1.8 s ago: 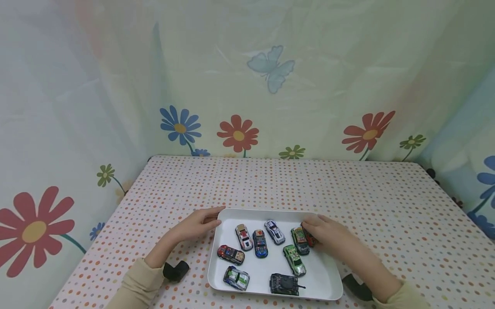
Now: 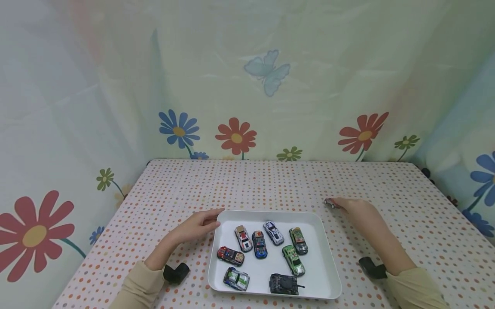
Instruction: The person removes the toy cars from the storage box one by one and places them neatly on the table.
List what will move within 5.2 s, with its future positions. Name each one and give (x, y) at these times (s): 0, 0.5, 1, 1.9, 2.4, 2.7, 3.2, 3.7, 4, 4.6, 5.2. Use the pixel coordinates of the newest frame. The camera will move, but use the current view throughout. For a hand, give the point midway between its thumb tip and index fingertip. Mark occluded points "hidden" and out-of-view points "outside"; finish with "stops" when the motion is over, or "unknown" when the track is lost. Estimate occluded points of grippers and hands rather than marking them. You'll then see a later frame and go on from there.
right hand: (346, 204) (349, 214) (349, 214) (327, 206) (304, 229) (305, 230) (306, 236) (311, 239) (312, 240) (308, 240) (298, 242)

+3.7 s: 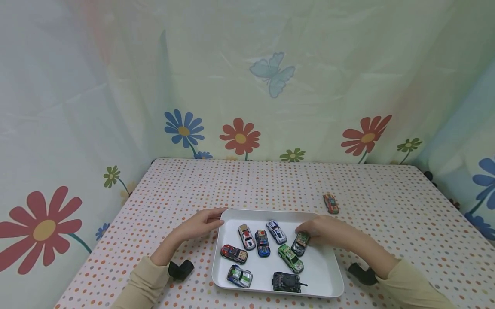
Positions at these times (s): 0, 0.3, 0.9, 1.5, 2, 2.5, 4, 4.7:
dark green and black toy car: (300, 243) (300, 243) (298, 242) (292, 242) (293, 219) (306, 199) (304, 206) (304, 207)
right hand: (313, 239) (315, 239) (311, 239) (301, 241) (308, 214) (324, 195) (325, 207) (321, 206)

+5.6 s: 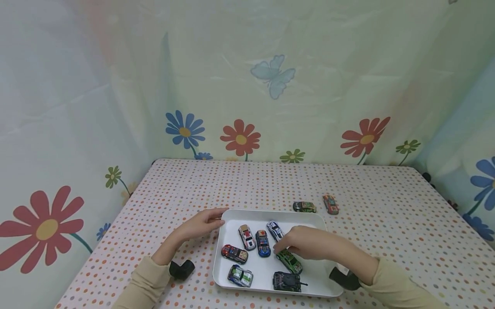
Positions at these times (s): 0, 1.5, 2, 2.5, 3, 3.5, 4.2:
light green toy car: (289, 260) (306, 263) (303, 260) (294, 254) (282, 251) (282, 221) (297, 189)
right hand: (292, 254) (317, 254) (319, 256) (305, 252) (292, 251) (294, 218) (310, 185)

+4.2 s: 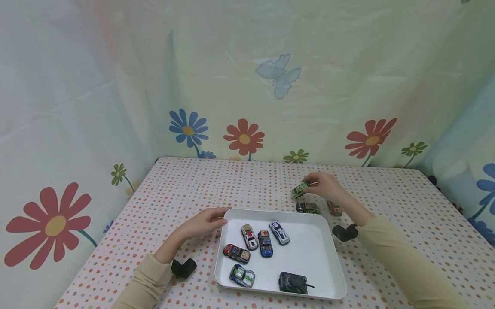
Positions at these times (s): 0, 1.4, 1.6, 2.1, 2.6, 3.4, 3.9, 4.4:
light green toy car: (300, 190) (307, 195) stops
white and blue toy car: (279, 233) (279, 233) (279, 233) (279, 233) (279, 233) (275, 230) (285, 232) (291, 224)
right hand: (314, 186) (326, 195) (327, 194) (307, 190) (292, 231) (292, 239) (305, 237) (309, 223)

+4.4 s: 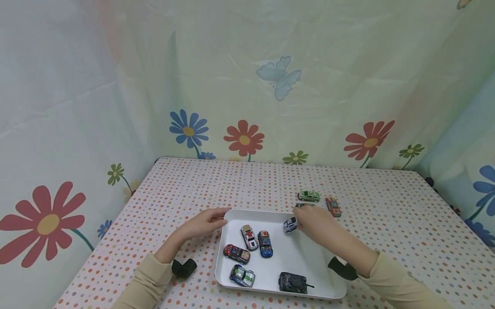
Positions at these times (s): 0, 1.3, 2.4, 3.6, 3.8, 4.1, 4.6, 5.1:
white and blue toy car: (291, 224) (282, 196) (276, 205) stops
right hand: (308, 223) (296, 192) (294, 206) (276, 226) (275, 236) (276, 241) (282, 239) (288, 242)

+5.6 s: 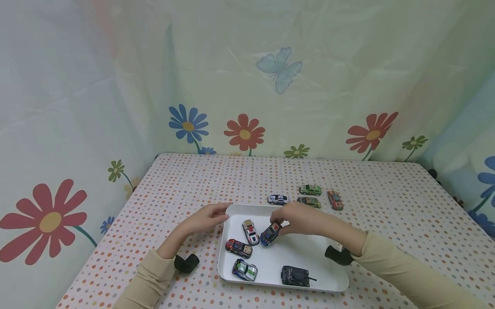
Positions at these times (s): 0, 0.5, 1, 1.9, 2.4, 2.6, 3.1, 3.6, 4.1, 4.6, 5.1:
blue and orange toy car: (271, 233) (272, 190) (269, 182) (280, 188) stops
white, red and gold toy car: (251, 232) (251, 232) (251, 232) (251, 232) (251, 232) (251, 232) (251, 232) (254, 235) (258, 236) (264, 234) (265, 229)
right hand: (286, 231) (286, 192) (284, 182) (298, 191) (290, 186) (276, 191) (261, 221) (262, 229) (275, 231) (282, 233) (279, 227)

